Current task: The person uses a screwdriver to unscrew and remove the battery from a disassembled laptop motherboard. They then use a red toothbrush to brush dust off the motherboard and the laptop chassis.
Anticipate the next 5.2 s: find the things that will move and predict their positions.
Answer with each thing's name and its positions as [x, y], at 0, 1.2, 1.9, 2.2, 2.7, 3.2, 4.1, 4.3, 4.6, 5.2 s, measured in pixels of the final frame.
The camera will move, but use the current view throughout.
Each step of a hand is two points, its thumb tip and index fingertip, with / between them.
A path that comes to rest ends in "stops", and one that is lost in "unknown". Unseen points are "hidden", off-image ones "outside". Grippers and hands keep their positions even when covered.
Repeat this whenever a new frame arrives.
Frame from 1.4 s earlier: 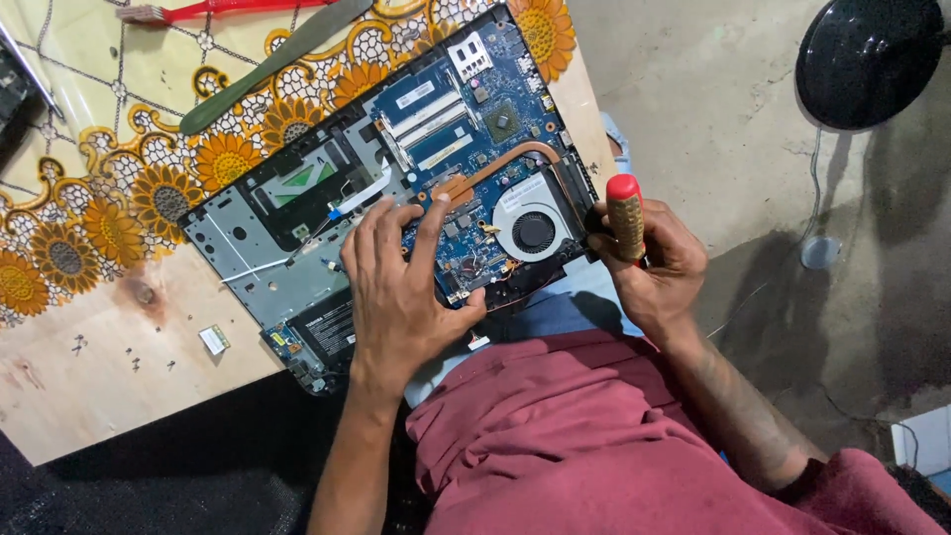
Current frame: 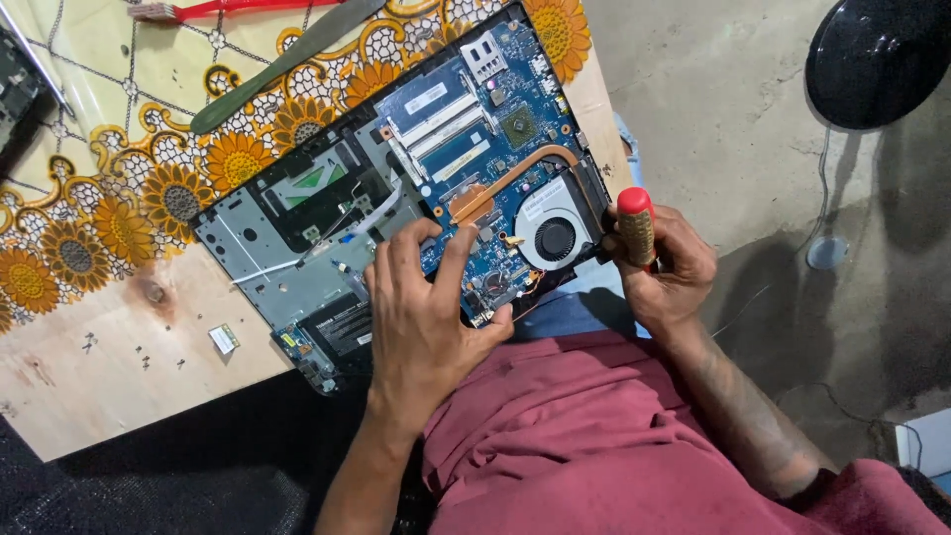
blue laptop motherboard with copper heat pipe: [481, 163] [514, 157] [519, 152] [532, 146] [512, 162] [495, 170] outside outside outside [176, 223]
red and gold screwdriver: [637, 233] [644, 102] [612, 88] [618, 85] [614, 87] [617, 86] [630, 79] [622, 74] [471, 153] [470, 143]
silver laptop cooling fan: [554, 232] [565, 226] [576, 223] [590, 220] [574, 233] [564, 250] outside outside outside [63, 211]
black and silver laptop chassis with battery: [389, 226] [463, 193] [462, 197] [460, 197] [464, 199] [461, 204] [432, 217] [429, 220] [410, 243] [422, 240]
left hand: [501, 309]/[473, 233] [518, 299]/[468, 196] [552, 292]/[486, 180] [529, 257]/[487, 193] [501, 252]/[459, 207] [472, 251]/[426, 209] [149, 384]/[189, 339] [77, 486]/[162, 371] [140, 503]/[165, 420] [192, 339]/[246, 278]
right hand: [604, 230]/[619, 224] [611, 140]/[638, 89] [609, 133]/[613, 79] [607, 133]/[615, 80] [625, 114]/[612, 80] [622, 131]/[614, 80] [591, 119]/[589, 103] [594, 114]/[607, 93] [479, 188]/[473, 147] [466, 188]/[453, 141]

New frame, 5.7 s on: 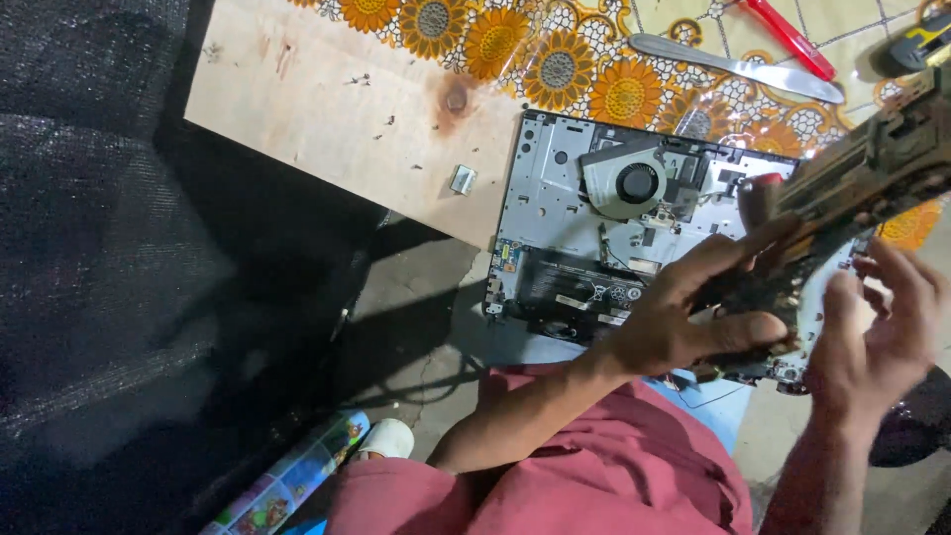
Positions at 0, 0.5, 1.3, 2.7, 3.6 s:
blue laptop motherboard with copper heat pipe: [825, 208] [845, 245] [940, 287] [916, 296] [895, 297]
silver laptop cooling fan: [629, 181] [629, 181] [664, 190] [624, 194] [608, 171]
left hand: [773, 327]/[784, 221] [814, 392]/[798, 241] [692, 212]/[676, 139] [615, 230]/[612, 146] [580, 177]/[575, 142]
right hand: [844, 278]/[872, 244] [876, 341]/[889, 301] [869, 362]/[912, 370] [860, 371]/[892, 366] [840, 366]/[882, 387]

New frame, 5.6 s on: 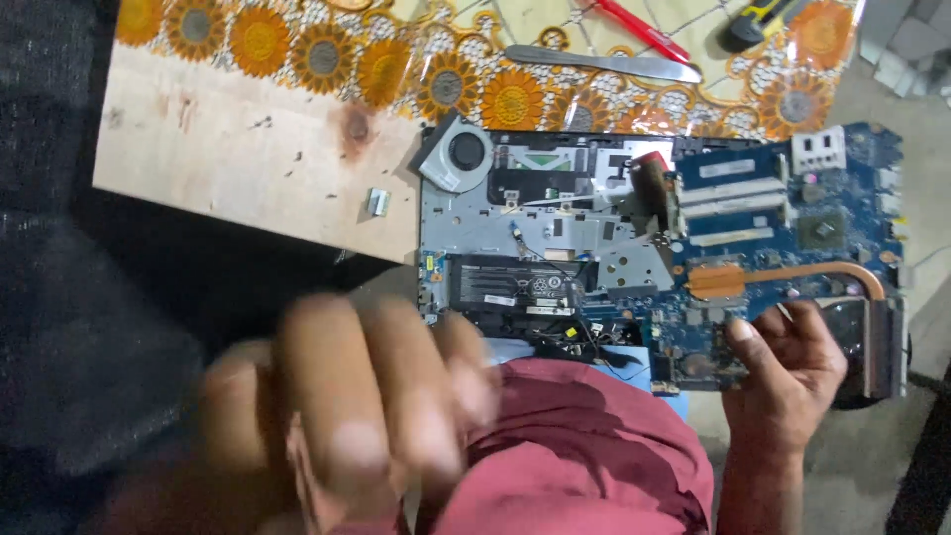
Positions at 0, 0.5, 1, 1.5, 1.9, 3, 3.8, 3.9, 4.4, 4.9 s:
blue laptop motherboard with copper heat pipe: [773, 250] [642, 225] [566, 241] [407, 239] [405, 265] [280, 235] [392, 245] [439, 253] [538, 286] [565, 304]
red toothbrush: [636, 25] [636, 25] [636, 25] [636, 25] outside [648, 364] [673, 360] [686, 360] [767, 275] [853, 258]
left hand: [211, 462]/[302, 500] [567, 419]/[577, 329] [526, 327]/[568, 312] [394, 347]/[428, 317] [415, 387]/[432, 344] [340, 349]/[290, 295] [411, 346]/[400, 313] [445, 355]/[423, 310] [513, 371]/[500, 324] [534, 380]/[544, 391]
right hand: [735, 324]/[772, 336] [626, 307]/[649, 284] [577, 331]/[573, 320] [655, 76]/[663, 33] [625, 37]/outside [671, 374]/[631, 349] [685, 358]/[667, 342] [699, 347]/[675, 339] [790, 301]/[756, 279] [837, 288]/[832, 263]

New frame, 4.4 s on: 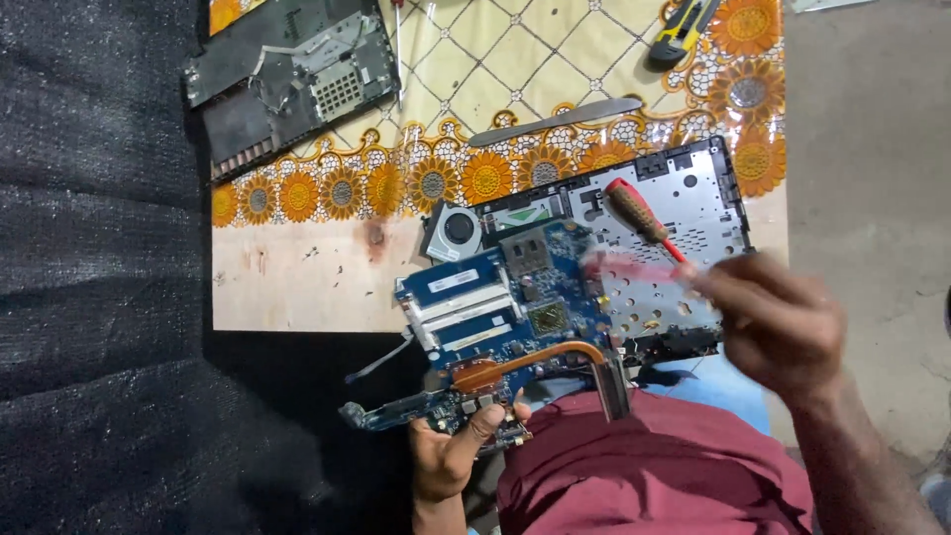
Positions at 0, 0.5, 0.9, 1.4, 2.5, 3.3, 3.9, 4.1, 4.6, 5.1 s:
blue laptop motherboard with copper heat pipe: [508, 327] [541, 336] [553, 323] [594, 321] [548, 300] [548, 292] [556, 298] [474, 289] [496, 286] [508, 278]
red toothbrush: [669, 272] [744, 236] [587, 340] [607, 325] [603, 304] [593, 322] [580, 342] [699, 271] [652, 310] [634, 316]
left hand: [501, 404]/[485, 366] [527, 409]/[538, 417] [540, 398]/[549, 385] [571, 395]/[577, 386] [548, 384]/[553, 372] [549, 385]/[525, 342] [557, 394]/[564, 381] [501, 379]/[496, 348] [519, 406]/[512, 384] [443, 412]/[518, 341]
right hand: [745, 283]/[688, 274] [788, 259]/[762, 239] [638, 360]/[606, 339] [673, 353]/[642, 329] [666, 341]/[626, 307] [650, 361]/[613, 333] [641, 373]/[604, 343] [742, 304]/[725, 277] [687, 334]/[674, 311] [666, 342]/[664, 310]

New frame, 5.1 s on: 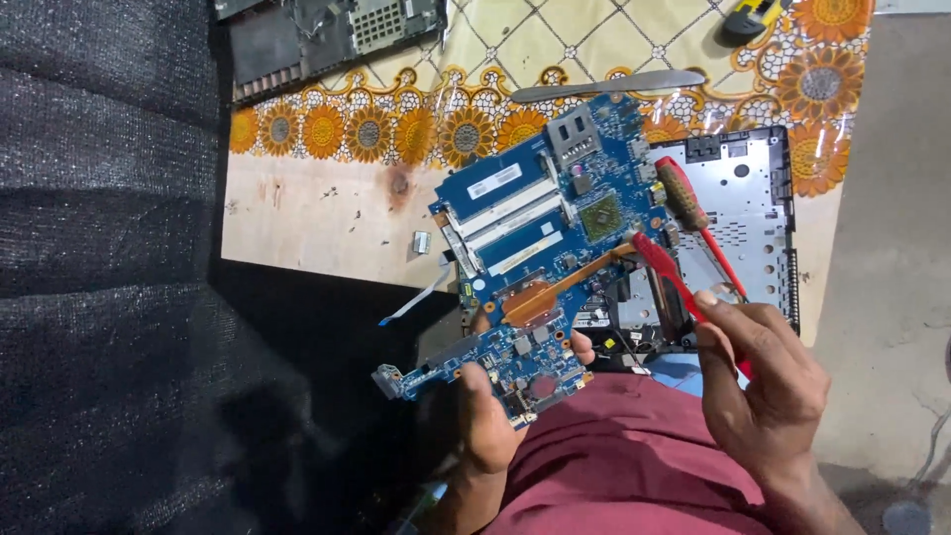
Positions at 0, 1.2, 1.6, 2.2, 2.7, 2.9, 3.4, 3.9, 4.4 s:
blue laptop motherboard with copper heat pipe: [550, 241] [473, 172] [464, 175] [472, 189] [512, 186] [571, 192] [601, 206] [582, 206] [577, 216]
red toothbrush: [687, 297] [603, 361] [598, 376] [599, 390] [624, 356] [596, 396] [700, 307] [770, 316] [820, 298]
left hand: [465, 369]/[547, 309] [391, 321]/[528, 259] [387, 337]/[500, 265] [417, 309]/[512, 257] [397, 379]/[536, 252] [404, 373]/[577, 275] [451, 366]/[610, 300] [463, 338]/[594, 289] [467, 319]/[569, 285]
right hand: [701, 331]/[707, 298] [646, 382]/[624, 361] [633, 401]/[606, 379] [643, 408]/[611, 388] [647, 373]/[642, 352] [635, 409]/[611, 387] [713, 334]/[713, 315] [770, 347]/[788, 321] [720, 351]/[729, 315]

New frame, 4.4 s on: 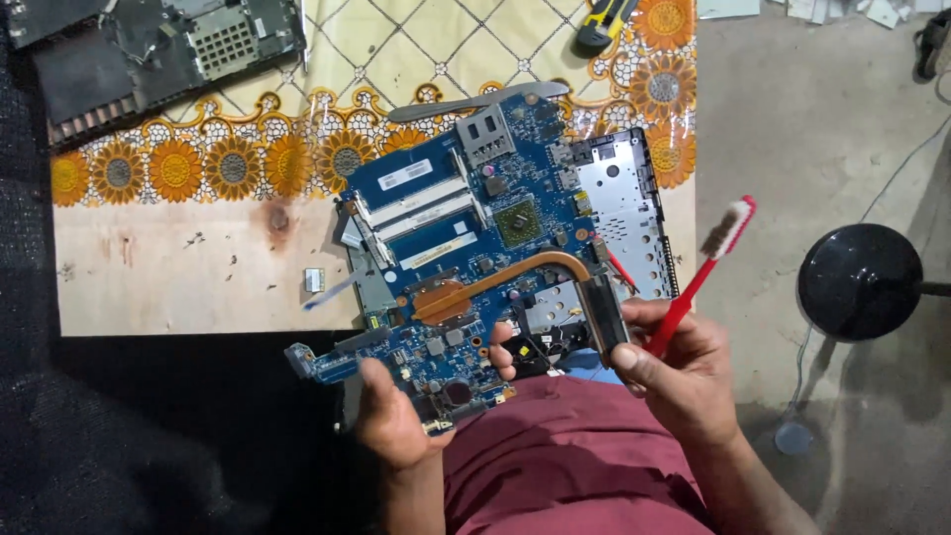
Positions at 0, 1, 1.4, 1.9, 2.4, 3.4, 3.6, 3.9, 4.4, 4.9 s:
blue laptop motherboard with copper heat pipe: [468, 242] [562, 206] [502, 194] [446, 204] [472, 246] [459, 266] [452, 279] [459, 282] [486, 296] [535, 332]
red toothbrush: [691, 290] [684, 460] [596, 401] [548, 389] [572, 304] [627, 318] [796, 236] [693, 285] [575, 314] [594, 296]
left hand: [366, 374]/[472, 313] [614, 362]/[651, 254] [480, 253]/[588, 229] [422, 276]/[536, 227] [438, 317]/[549, 281] [405, 329]/[512, 299] [387, 334]/[475, 290] [470, 354]/[517, 320] [514, 385]/[549, 349] [552, 412]/[586, 393]
right hand: [619, 353]/[622, 317] [630, 375]/[652, 357] [590, 410]/[597, 349] [590, 404]/[561, 387] [625, 325]/[595, 307] [663, 329]/[655, 320] [810, 265]/[813, 248] [709, 309]/[716, 291] [620, 353]/[598, 325] [638, 328]/[617, 308]

